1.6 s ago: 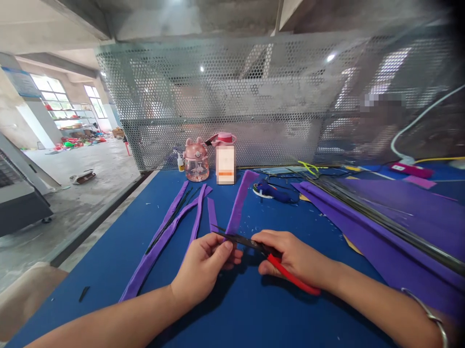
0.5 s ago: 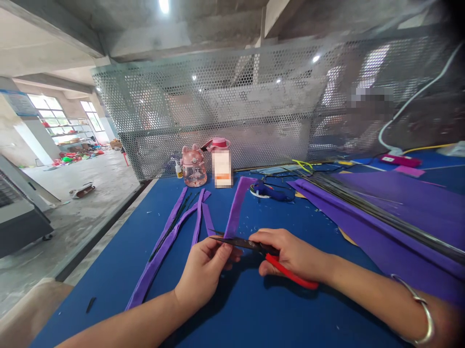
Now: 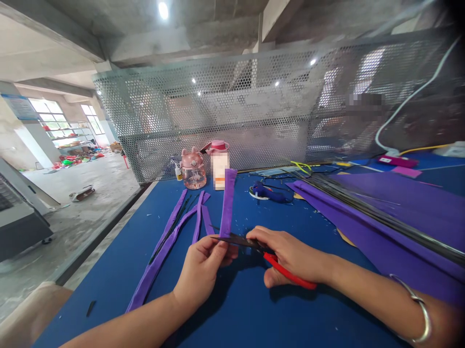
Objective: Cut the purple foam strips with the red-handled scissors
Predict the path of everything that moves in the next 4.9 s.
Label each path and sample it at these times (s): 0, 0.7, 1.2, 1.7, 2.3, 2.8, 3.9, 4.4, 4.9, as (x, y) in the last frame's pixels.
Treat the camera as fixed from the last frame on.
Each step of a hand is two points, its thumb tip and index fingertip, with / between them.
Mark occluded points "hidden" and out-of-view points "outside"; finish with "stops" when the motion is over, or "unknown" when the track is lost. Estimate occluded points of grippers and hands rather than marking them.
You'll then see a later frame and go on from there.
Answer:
right hand: (256, 287)/(250, 251) (253, 278)/(254, 259) (253, 279)/(252, 253) (260, 287)/(251, 258) (253, 272)/(253, 257) (264, 291)/(252, 255) (254, 270)/(254, 255) (265, 291)/(253, 251) (254, 274)/(254, 257)

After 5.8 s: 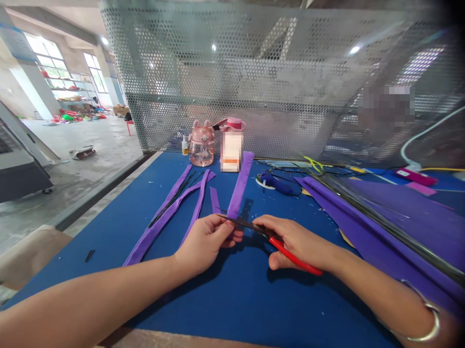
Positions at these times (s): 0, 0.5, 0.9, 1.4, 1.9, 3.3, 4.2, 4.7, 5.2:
right hand: (265, 272)/(252, 234) (258, 253)/(254, 239) (257, 248)/(257, 241) (264, 268)/(253, 234) (256, 249)/(256, 239) (258, 250)/(257, 241) (262, 260)/(255, 240) (258, 247)/(258, 238) (264, 269)/(252, 231)

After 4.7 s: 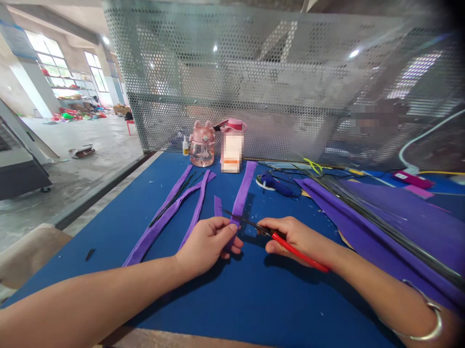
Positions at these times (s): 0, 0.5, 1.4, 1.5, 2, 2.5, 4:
right hand: (258, 247)/(257, 239) (264, 270)/(252, 232) (268, 270)/(255, 233) (269, 272)/(254, 233) (258, 253)/(256, 241) (258, 250)/(254, 236) (258, 268)/(251, 234)

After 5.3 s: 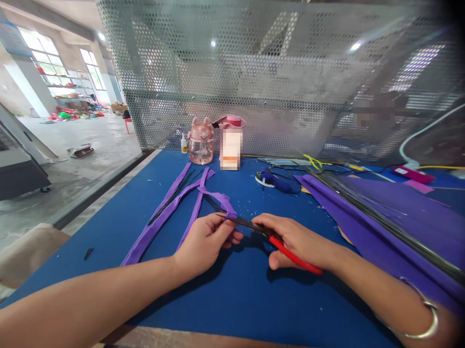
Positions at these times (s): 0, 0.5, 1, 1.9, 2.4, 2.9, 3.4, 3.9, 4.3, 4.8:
red-handled scissors: (271, 238) (271, 237) (282, 230) (278, 224) (268, 234) stops
purple foam strip: (227, 206) (227, 206) (224, 203) (216, 198) (229, 204) stops
left hand: (241, 218)/(239, 228) (240, 219)/(238, 229) (234, 214)/(236, 224) (228, 201)/(224, 211) (239, 215)/(232, 225) (240, 215)/(231, 225) (239, 213)/(231, 222) (239, 214)/(233, 224) (239, 212)/(231, 222) (240, 216)/(234, 227)
right hand: (266, 271)/(252, 234) (253, 250)/(253, 239) (271, 252)/(260, 225) (268, 250)/(256, 225) (252, 261)/(250, 237) (248, 249)/(246, 235) (255, 267)/(247, 232) (252, 249)/(244, 232) (259, 261)/(248, 230) (258, 255)/(248, 236)

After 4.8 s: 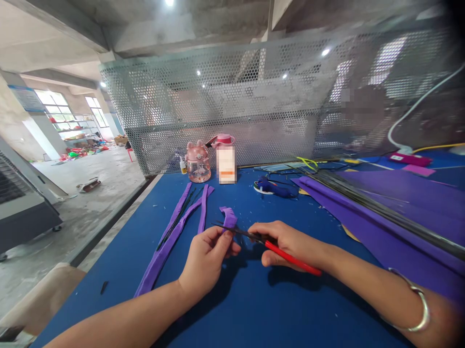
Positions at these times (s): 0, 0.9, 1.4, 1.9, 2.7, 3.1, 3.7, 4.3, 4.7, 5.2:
right hand: (259, 265)/(252, 249) (265, 275)/(251, 243) (262, 271)/(252, 248) (251, 255)/(251, 244) (251, 265)/(250, 246) (252, 253)/(253, 245) (261, 280)/(247, 241) (249, 259)/(249, 247) (253, 258)/(251, 243) (260, 272)/(250, 248)

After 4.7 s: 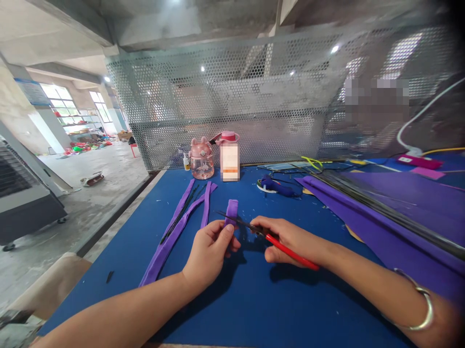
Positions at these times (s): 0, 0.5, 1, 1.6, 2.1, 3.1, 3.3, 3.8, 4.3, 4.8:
right hand: (256, 254)/(254, 240) (263, 267)/(252, 244) (254, 252)/(254, 243) (264, 270)/(251, 242) (255, 255)/(254, 243) (255, 260)/(252, 243) (253, 255)/(253, 243) (256, 257)/(256, 237) (259, 261)/(255, 243) (252, 246)/(257, 244)

